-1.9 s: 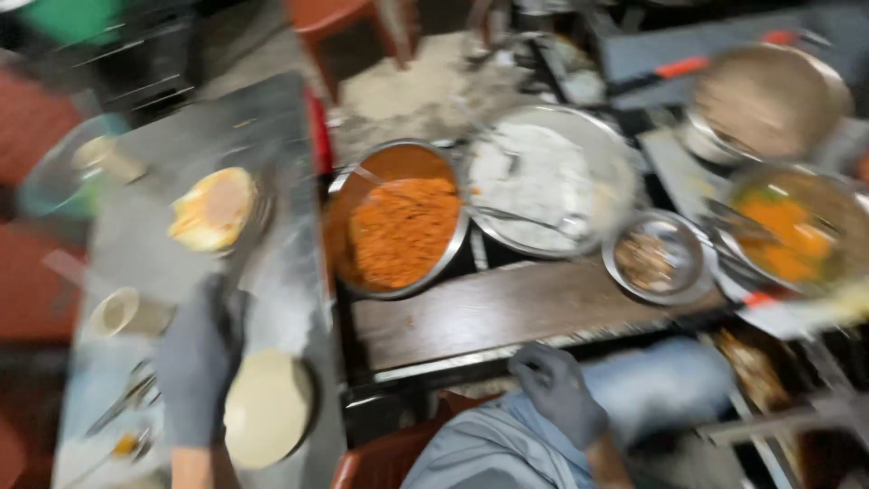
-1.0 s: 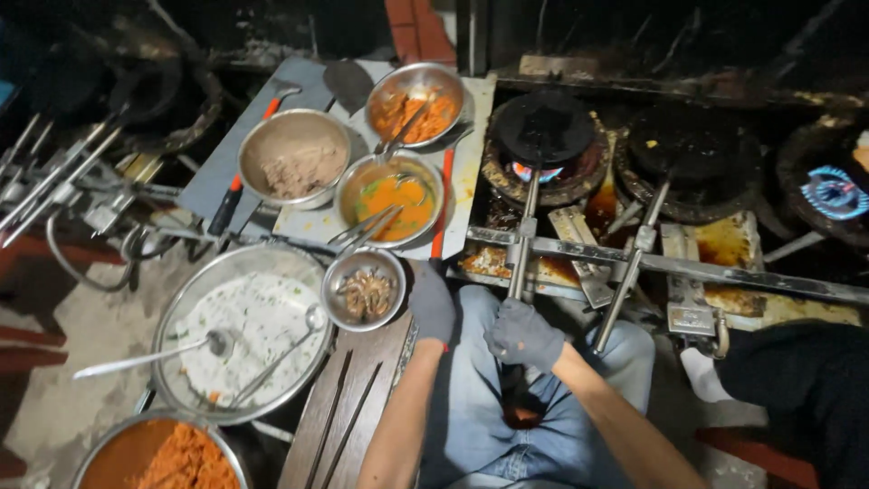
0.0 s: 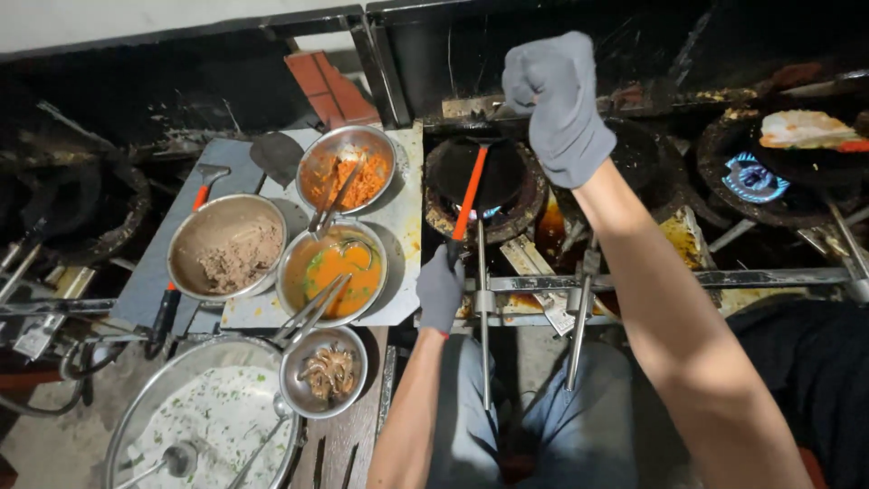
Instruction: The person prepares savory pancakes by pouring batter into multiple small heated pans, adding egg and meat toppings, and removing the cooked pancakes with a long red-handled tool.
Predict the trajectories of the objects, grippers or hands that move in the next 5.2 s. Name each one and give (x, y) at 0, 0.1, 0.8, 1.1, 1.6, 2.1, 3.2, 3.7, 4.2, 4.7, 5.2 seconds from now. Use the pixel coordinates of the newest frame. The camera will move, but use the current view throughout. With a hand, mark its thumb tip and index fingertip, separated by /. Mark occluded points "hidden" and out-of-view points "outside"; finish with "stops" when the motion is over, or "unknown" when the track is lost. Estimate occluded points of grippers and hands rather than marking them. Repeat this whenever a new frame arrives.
red-handled scraper with black grip: (468, 201) (461, 205) (448, 268) (446, 226) (428, 267) (398, 294) (386, 313) stops
round black hinged press pan with long handles: (478, 170) (478, 168) (511, 162) (511, 169) (491, 175) (495, 189) (397, 209) (426, 168) (485, 167) (440, 184) (405, 205)
small steel ladle: (261, 446) (261, 446) (261, 446) (261, 446) (261, 446) (261, 446) (261, 446) (261, 446) (262, 443) (244, 401) outside
left hand: (457, 262)/(446, 249) (448, 278)/(439, 263) (409, 320)/(424, 326) (418, 266)/(415, 256) (412, 344)/(406, 323) (407, 368)/(392, 345) (251, 304)/(240, 286) outside (253, 400)/(246, 409) (228, 437)/(227, 422) outside
right hand: (524, 68)/(547, 102) (532, 56)/(553, 94) (530, 59)/(538, 107) (517, 62)/(529, 109) (500, 84)/(516, 116) (477, 132)/(483, 143) (459, 250)/(480, 259) (463, 323)/(471, 314) (473, 350)/(477, 350) (466, 340)/(459, 327) (459, 329)/(469, 329)

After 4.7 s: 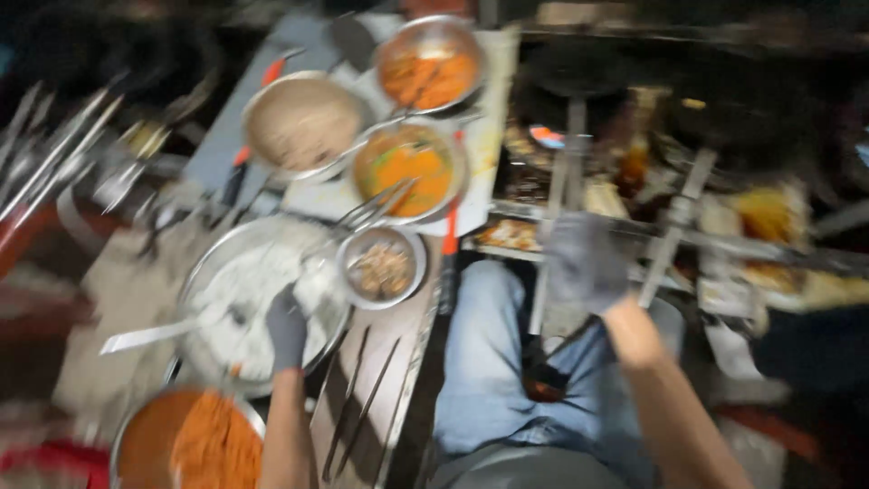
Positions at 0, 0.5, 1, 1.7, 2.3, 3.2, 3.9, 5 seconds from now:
round black hinged press pan with long handles: (573, 79) (522, 99) (516, 103) (536, 105) (647, 66) (662, 34) (664, 30) (673, 29)
small steel ladle: (307, 272) (245, 369) (225, 399) (221, 400) (583, 109) (647, 20) (648, 0) (634, 16)
left hand: (291, 299)/(290, 286) (248, 386)/(259, 376) (235, 425)/(250, 405) (227, 426)/(247, 406) (465, 148)/(486, 144) (572, 98)/(575, 81) (553, 77)/(557, 68) (535, 89)/(546, 84)
right hand: (551, 263)/(548, 248) (546, 250)/(555, 253) (559, 231)/(571, 238) (578, 188)/(600, 199) outside/(746, 9) outside outside outside

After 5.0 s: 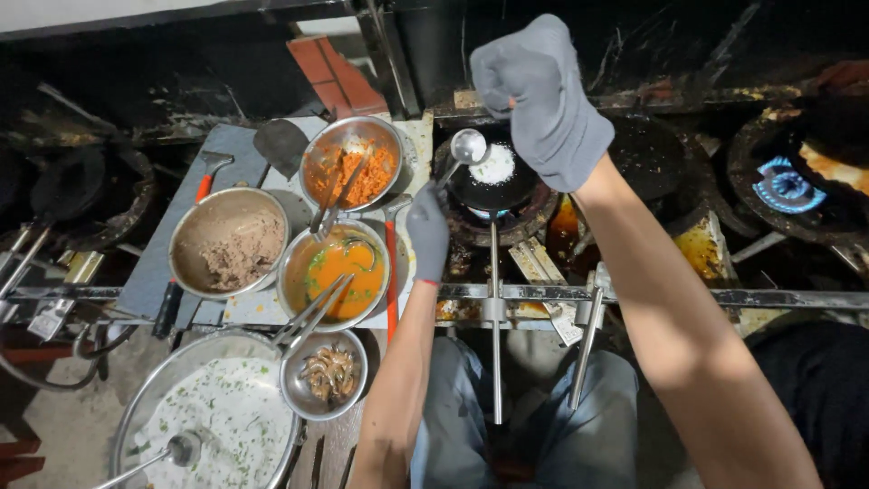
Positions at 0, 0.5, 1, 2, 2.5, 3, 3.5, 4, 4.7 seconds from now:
round black hinged press pan with long handles: (492, 168) (410, 216) (358, 236) (407, 182) (428, 181) (432, 179) (439, 179) (451, 177) (488, 166)
small steel ladle: (452, 167) (160, 403) (222, 446) (257, 447) stops
short steel tongs: (338, 194) (338, 194) (338, 194) (329, 187) (317, 196) (305, 201) (307, 211) (383, 199) (461, 182)
left hand: (428, 194)/(438, 186) outside/(123, 462) (199, 424)/(187, 423) (322, 203)/(323, 206) (311, 215)/(308, 211) (300, 221)/(294, 215) (299, 239)/(292, 227) (369, 231)/(363, 214) (451, 202)/(442, 191)
right hand: (513, 81)/(520, 119) (447, 146)/(476, 177) (430, 199)/(461, 212) (510, 170)/(526, 188) (518, 160)/(527, 183) (526, 159)/(538, 181) (522, 172)/(536, 179) (514, 138)/(526, 150) (502, 111)/(521, 150)

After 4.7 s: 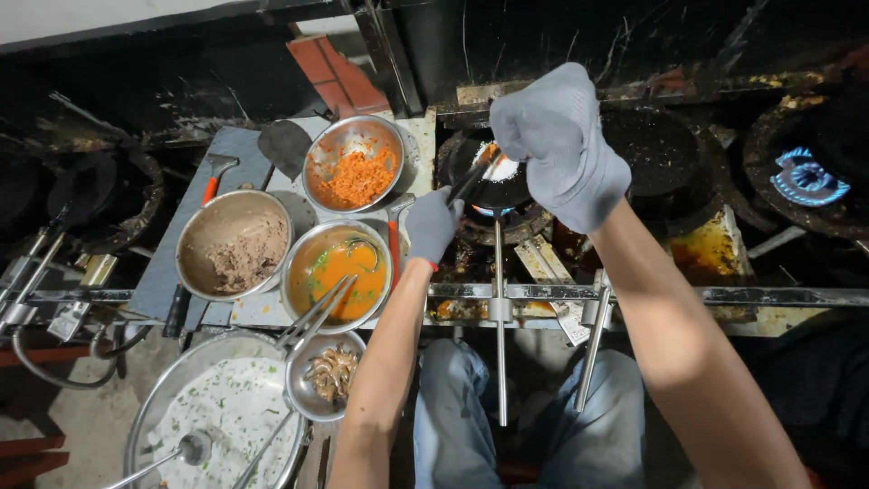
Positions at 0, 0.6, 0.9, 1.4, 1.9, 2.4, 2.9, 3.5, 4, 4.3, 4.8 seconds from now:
short steel tongs: (470, 181) (472, 177) (469, 182) (351, 191) (344, 193) stops
left hand: (459, 201)/(451, 190) (464, 198)/(456, 187) (458, 207)/(451, 197) (348, 212)/(332, 217) (497, 325)/(479, 305) (506, 382)/(515, 361) (507, 451)/(512, 428) (506, 389)/(493, 360) (508, 382)/(501, 365) (500, 377)/(497, 378) (477, 408)/(493, 391)
right hand: (508, 112)/(529, 152) (490, 140)/(521, 150) (490, 141)/(522, 149) (520, 176)/(522, 200) (492, 426)/(489, 415) (489, 339)/(521, 315) (494, 343)/(498, 344) (476, 339)/(508, 334) (469, 334)/(487, 335) (468, 312)/(476, 328) (476, 346)/(478, 354)

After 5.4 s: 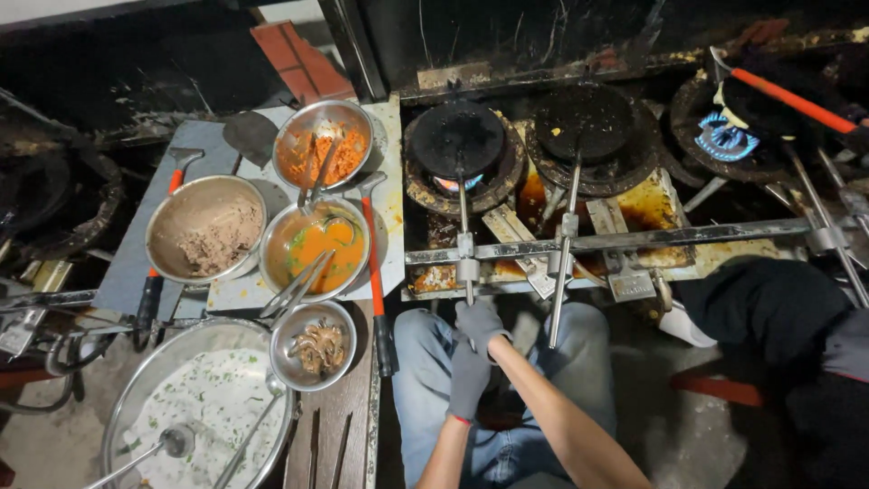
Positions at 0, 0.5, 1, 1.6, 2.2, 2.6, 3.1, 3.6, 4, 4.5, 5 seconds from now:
right hand: (460, 304)/(461, 318) (460, 295)/(470, 300) (461, 293)/(469, 303) (456, 296)/(467, 302) (455, 298)/(470, 306) (456, 301)/(469, 308) (457, 303)/(470, 311) (454, 288)/(486, 262) (467, 230)/(475, 218) (421, 330)/(433, 332) (421, 329)/(431, 329)

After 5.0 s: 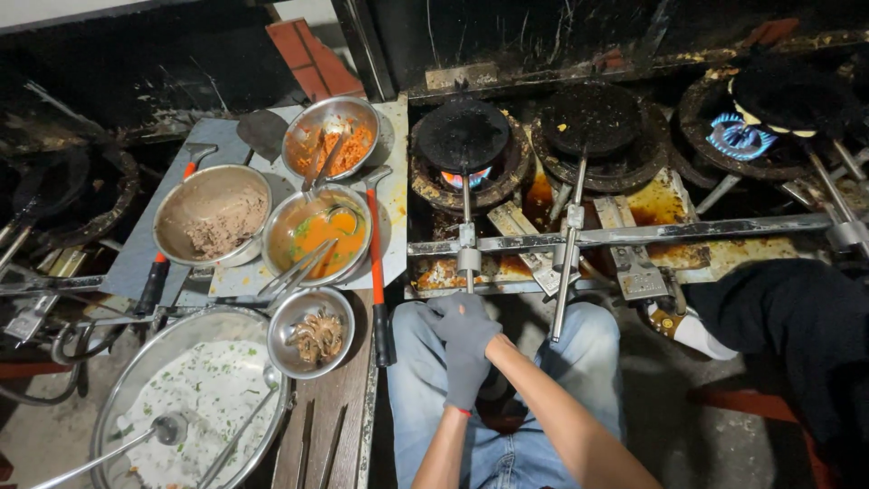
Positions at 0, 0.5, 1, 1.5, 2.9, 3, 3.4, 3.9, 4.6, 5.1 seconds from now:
left hand: (488, 339)/(482, 320) (488, 340)/(482, 319) (488, 341)/(478, 318) (489, 341)/(478, 317) (490, 340)/(483, 317) (490, 340)/(482, 318) (489, 339)/(482, 318) (489, 339)/(482, 317) (489, 339)/(485, 322) (480, 322)/(472, 314)
right hand: (420, 310)/(431, 313) (420, 312)/(430, 315) (422, 310)/(433, 316) (421, 310)/(432, 312) (424, 308)/(433, 313) (424, 307)/(435, 314) (422, 308)/(434, 312) (422, 309)/(434, 311) (433, 308)/(434, 308) (499, 292)/(489, 306)

